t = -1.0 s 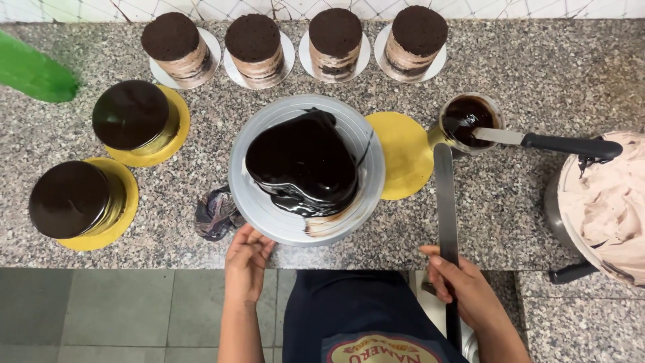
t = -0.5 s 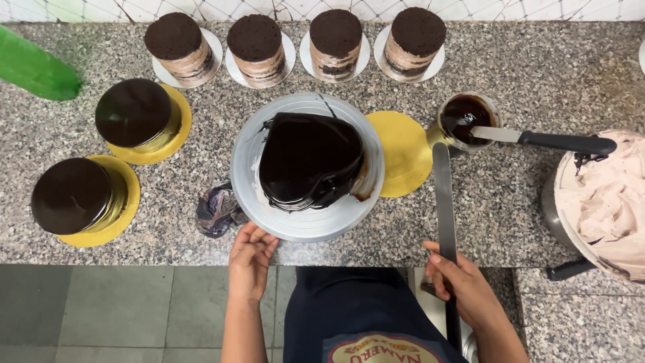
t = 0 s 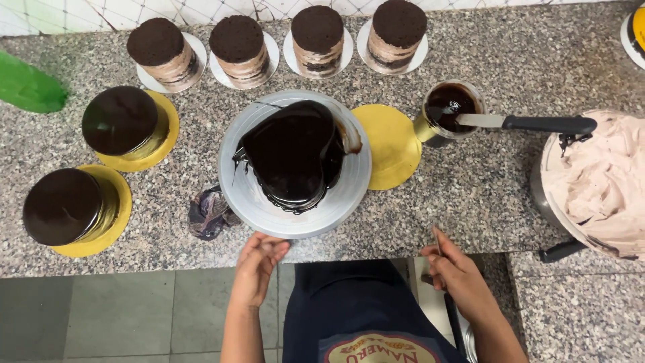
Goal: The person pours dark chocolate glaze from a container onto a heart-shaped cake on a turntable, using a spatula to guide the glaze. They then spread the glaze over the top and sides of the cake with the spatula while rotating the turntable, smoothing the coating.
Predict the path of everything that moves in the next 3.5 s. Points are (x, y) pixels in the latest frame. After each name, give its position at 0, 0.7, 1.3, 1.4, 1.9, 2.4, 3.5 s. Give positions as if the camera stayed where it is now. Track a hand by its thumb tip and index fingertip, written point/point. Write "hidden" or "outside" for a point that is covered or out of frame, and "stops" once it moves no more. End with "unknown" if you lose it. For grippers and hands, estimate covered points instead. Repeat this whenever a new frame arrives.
long metal spatula with black handle: (440, 252) (445, 253) (449, 233) (453, 234) (450, 228) (444, 216) (439, 235)
left hand: (267, 246)/(274, 233) (243, 226)/(249, 222) (249, 228)/(254, 223) (261, 237)/(267, 231) (221, 220)/(236, 208) (235, 216)/(241, 209) (253, 231)/(260, 227)
right hand: (437, 257)/(434, 231) (431, 261)/(441, 227) (436, 239)/(443, 207) (438, 239)/(446, 207) (422, 225)/(427, 199) (411, 213)/(410, 187) (406, 237)/(401, 209)

